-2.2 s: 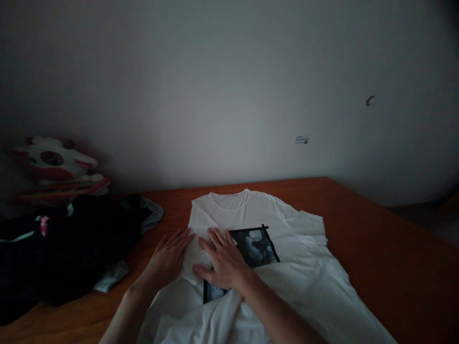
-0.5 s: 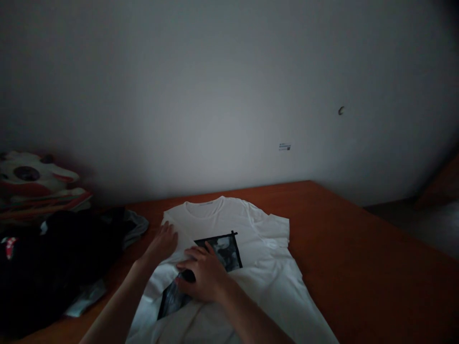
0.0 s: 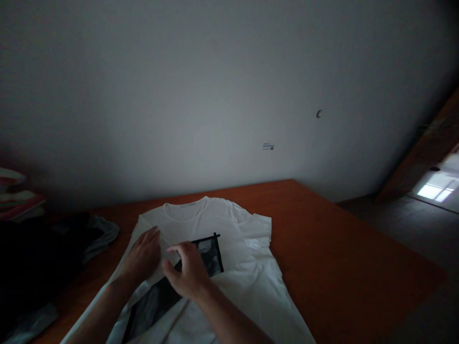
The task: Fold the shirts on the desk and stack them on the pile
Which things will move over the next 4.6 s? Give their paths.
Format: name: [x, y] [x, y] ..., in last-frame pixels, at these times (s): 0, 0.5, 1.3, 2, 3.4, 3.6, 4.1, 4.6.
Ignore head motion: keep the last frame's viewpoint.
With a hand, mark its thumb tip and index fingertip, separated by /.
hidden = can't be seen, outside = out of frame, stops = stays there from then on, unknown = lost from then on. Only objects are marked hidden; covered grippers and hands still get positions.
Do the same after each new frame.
white T-shirt with dark print: [204, 274] [198, 276] [194, 278] [194, 273] [190, 281] [191, 280] [193, 282] [189, 278]
left hand: [153, 245]/[160, 238] [158, 252]/[163, 242] [154, 260]/[171, 253] [244, 273]/[252, 263] [209, 243]/[206, 238] [204, 243]/[201, 243] [209, 243]/[201, 237] [232, 262]/[240, 251]
right hand: [164, 264]/[167, 250] [183, 248]/[184, 241] [232, 309]/[238, 314] [264, 224]/[270, 229] [258, 259]/[246, 251] [252, 262]/[242, 250] [248, 263]/[242, 252] [230, 210]/[223, 209]

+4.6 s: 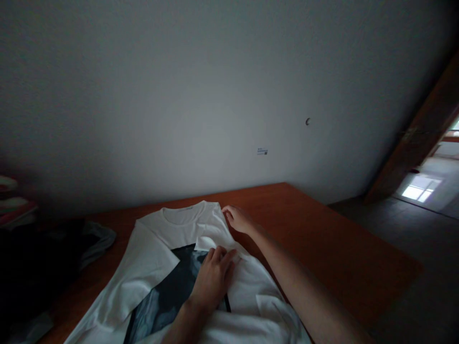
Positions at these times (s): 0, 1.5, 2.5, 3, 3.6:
white T-shirt with dark print: [188, 281] [188, 281] [189, 282] [189, 284] [185, 292]
left hand: [230, 263]/[238, 252] [203, 249]/[208, 243] [205, 245]/[211, 239] [210, 258]/[208, 243] [214, 262]/[216, 247]
right hand: [227, 213]/[221, 213] [226, 268]/[229, 255] [227, 255]/[230, 258] [231, 258]/[230, 253] [226, 257]/[222, 242]

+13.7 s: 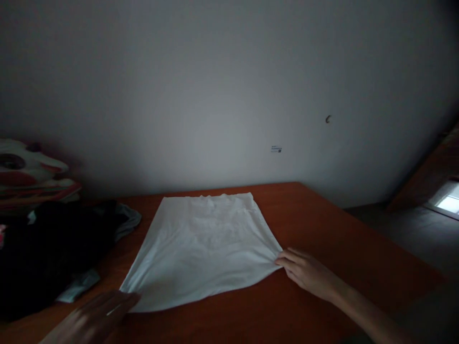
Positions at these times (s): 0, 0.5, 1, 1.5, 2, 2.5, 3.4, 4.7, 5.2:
white T-shirt with dark print: [205, 246] [215, 267] [211, 261] [212, 258] [211, 257] [211, 259] [262, 248] [305, 230] [309, 225]
right hand: [291, 269]/[273, 267] [255, 274]/[250, 260] [237, 230]/[242, 217] [235, 228]/[241, 216] [232, 232]/[236, 216] [208, 280]/[190, 253] [233, 228]/[247, 214] [280, 218]/[283, 207] [283, 213]/[287, 204]

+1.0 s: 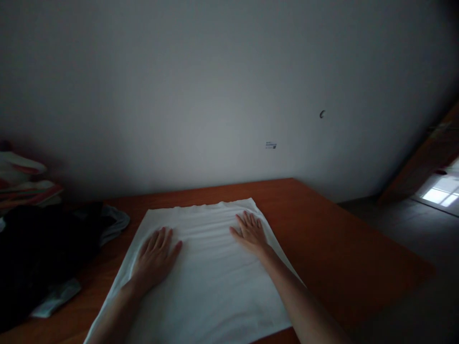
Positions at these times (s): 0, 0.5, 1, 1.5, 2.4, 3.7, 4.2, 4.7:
white T-shirt with dark print: [204, 263] [205, 260] [204, 259] [202, 262] [256, 247] [300, 226] [304, 221] [307, 223]
right hand: [231, 229]/[237, 216] [230, 227]/[235, 214] [226, 231]/[230, 215] [200, 284]/[181, 256] [226, 227]/[241, 212] [275, 215]/[278, 204] [278, 210]/[282, 200] [282, 216]/[281, 205]

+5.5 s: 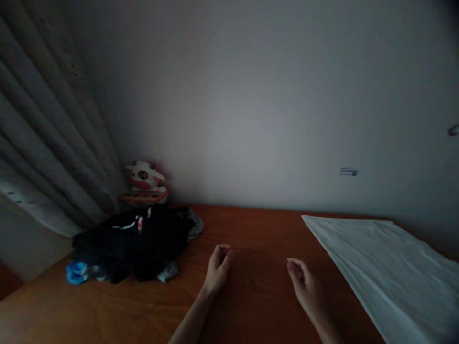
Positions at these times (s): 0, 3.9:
black shirt with red logo and white stripe: [133, 241] [228, 253]
left hand: [232, 251]/[230, 249] [228, 267]/[226, 261]
right hand: [289, 263]/[288, 262] [313, 272]/[323, 259]

